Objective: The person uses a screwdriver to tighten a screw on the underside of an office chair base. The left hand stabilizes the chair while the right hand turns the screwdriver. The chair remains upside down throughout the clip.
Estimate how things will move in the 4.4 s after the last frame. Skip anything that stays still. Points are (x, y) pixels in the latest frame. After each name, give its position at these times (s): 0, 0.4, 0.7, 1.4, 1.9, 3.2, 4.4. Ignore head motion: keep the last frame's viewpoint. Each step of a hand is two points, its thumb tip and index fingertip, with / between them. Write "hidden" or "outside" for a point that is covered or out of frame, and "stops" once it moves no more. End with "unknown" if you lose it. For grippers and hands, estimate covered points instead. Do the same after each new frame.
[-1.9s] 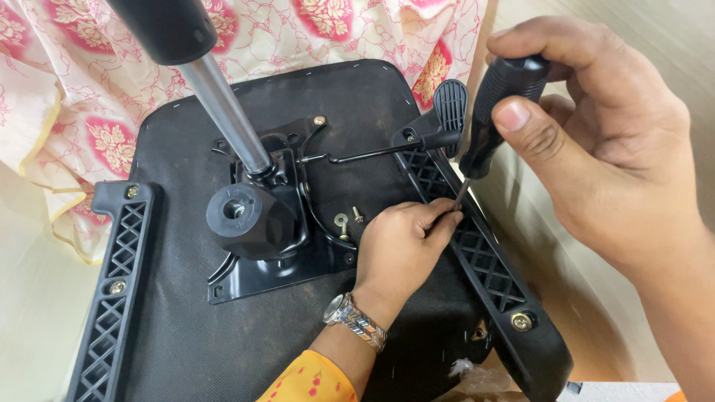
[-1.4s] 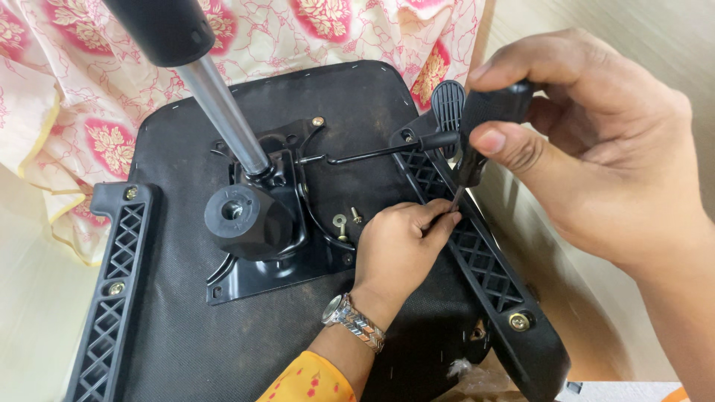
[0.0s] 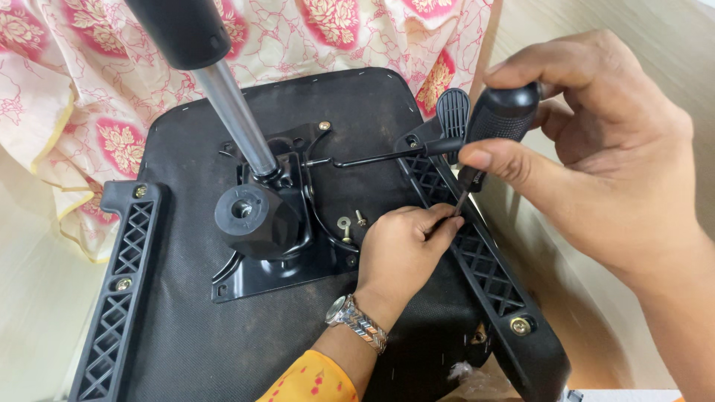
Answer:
black-handled screwdriver: (487, 141) (484, 137) (490, 138) (482, 136) (505, 134) (484, 130) (486, 142)
right hand: (474, 156)/(501, 85) (496, 139)/(505, 82) (477, 146)/(504, 84) (495, 128)/(492, 63) (495, 124)/(525, 72) (500, 125)/(513, 57) (509, 140)/(506, 91)

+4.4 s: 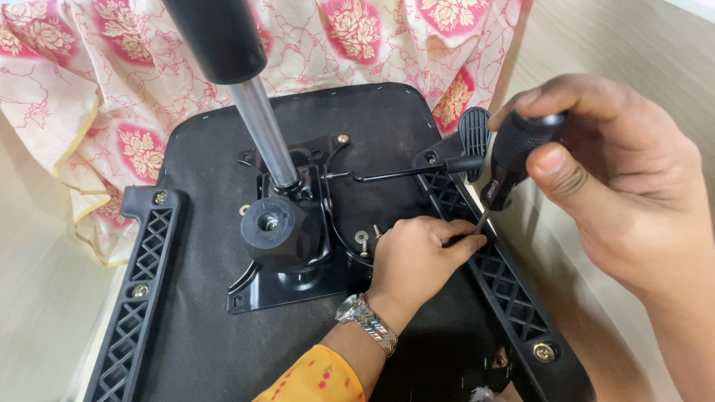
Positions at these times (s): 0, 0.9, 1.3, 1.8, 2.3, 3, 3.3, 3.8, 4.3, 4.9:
black-handled screwdriver: (511, 159) (530, 146) (521, 145) (524, 147) (532, 146) (520, 148) (524, 142) (514, 141) (517, 149) (516, 154)
right hand: (534, 158)/(532, 111) (528, 134)/(563, 85) (528, 140)/(549, 90) (524, 141)/(551, 92) (534, 133)/(557, 81) (527, 137)/(543, 76) (511, 139)/(546, 78) (524, 140)/(550, 66) (525, 141)/(552, 89) (505, 165)/(537, 95)

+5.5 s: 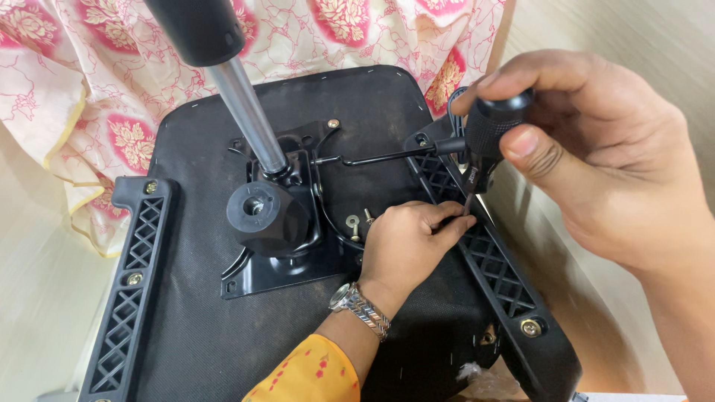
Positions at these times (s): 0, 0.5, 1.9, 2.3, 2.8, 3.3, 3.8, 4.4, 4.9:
black-handled screwdriver: (487, 147) (510, 120) (496, 127) (493, 117) (508, 109) (501, 114) (493, 127) (500, 113) (502, 119)
right hand: (507, 140)/(501, 97) (534, 97)/(542, 62) (485, 132)/(508, 66) (501, 108)/(517, 58) (501, 109)/(543, 55) (504, 121)/(530, 50) (505, 126)/(522, 73) (488, 132)/(521, 51) (513, 119)/(530, 59)

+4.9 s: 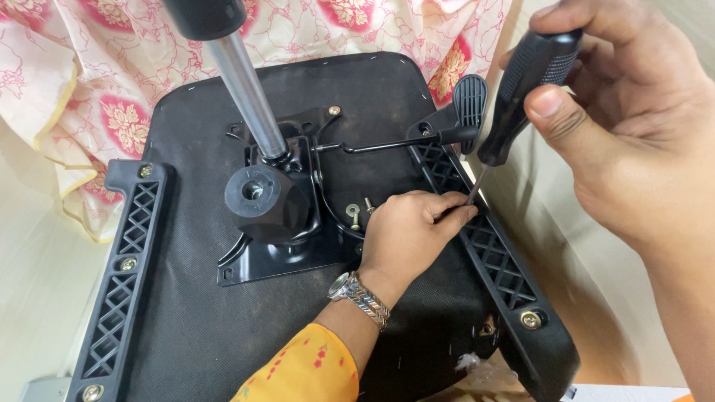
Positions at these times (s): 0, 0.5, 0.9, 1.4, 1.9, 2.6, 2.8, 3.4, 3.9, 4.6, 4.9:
black-handled screwdriver: (516, 105) (500, 116) (490, 107) (495, 95) (483, 96) (476, 115) (481, 132) (515, 122) (522, 123) (516, 144) (514, 120)
left hand: (474, 212)/(467, 200) (470, 208)/(461, 197) (459, 202)/(453, 193) (438, 191)/(445, 170) (425, 193)/(434, 173) (449, 208)/(447, 199) (457, 218)/(457, 208) (468, 217)/(464, 208) (471, 213)/(469, 204) (474, 220)/(469, 209) (471, 219)/(464, 206)
right hand: (527, 105)/(549, 42) (502, 118)/(521, 49) (490, 114)/(509, 28) (502, 112)/(529, 21) (489, 103)/(507, 11) (474, 109)/(472, 58) (502, 125)/(479, 78) (512, 121)/(519, 58) (528, 127)/(539, 75) (553, 63)/(513, 101) (571, 58)/(534, 59)

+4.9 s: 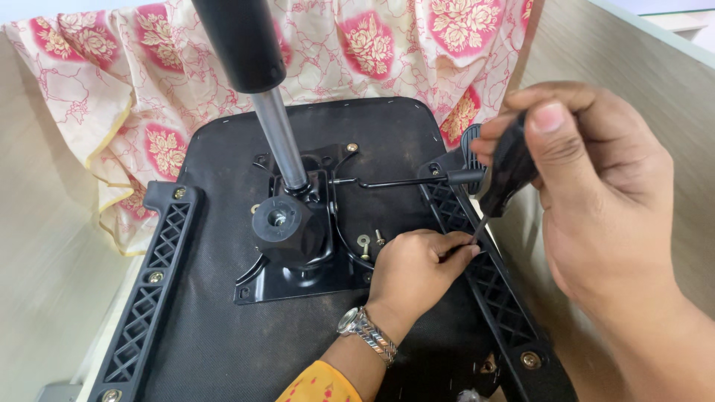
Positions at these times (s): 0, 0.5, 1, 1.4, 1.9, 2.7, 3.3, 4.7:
black-handled screwdriver: (509, 170) (531, 181) (506, 166) (511, 195) (499, 169) (530, 173) (520, 173) (517, 165)
right hand: (552, 125)/(524, 121) (541, 103)/(536, 167) (536, 59)/(512, 126) (515, 85)/(558, 179) (528, 84)/(507, 129) (497, 156)/(530, 124) (514, 162)/(497, 125) (540, 132)/(527, 100)

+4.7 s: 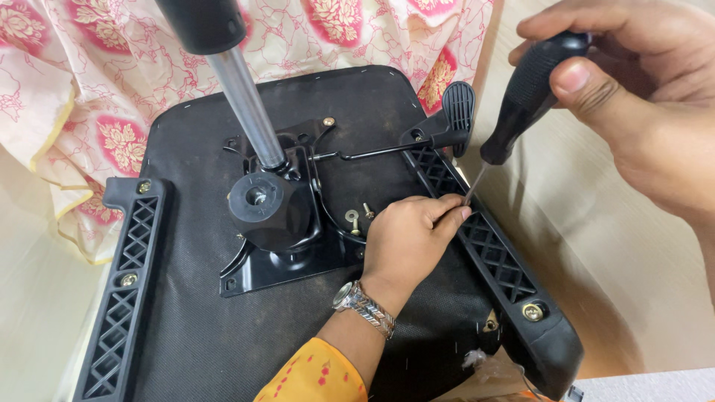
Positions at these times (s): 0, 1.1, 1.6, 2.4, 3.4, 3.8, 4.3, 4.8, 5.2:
black-handled screwdriver: (522, 107) (505, 133) (503, 125) (501, 133) (510, 131) (498, 135) (501, 137) (507, 132) (502, 128)
right hand: (548, 65)/(533, 30) (507, 152)/(499, 96) (528, 117)/(514, 74) (507, 150)/(501, 92) (518, 128)/(512, 92) (520, 140)/(492, 93) (522, 139)/(497, 106) (506, 134)/(504, 98) (526, 132)/(503, 83)

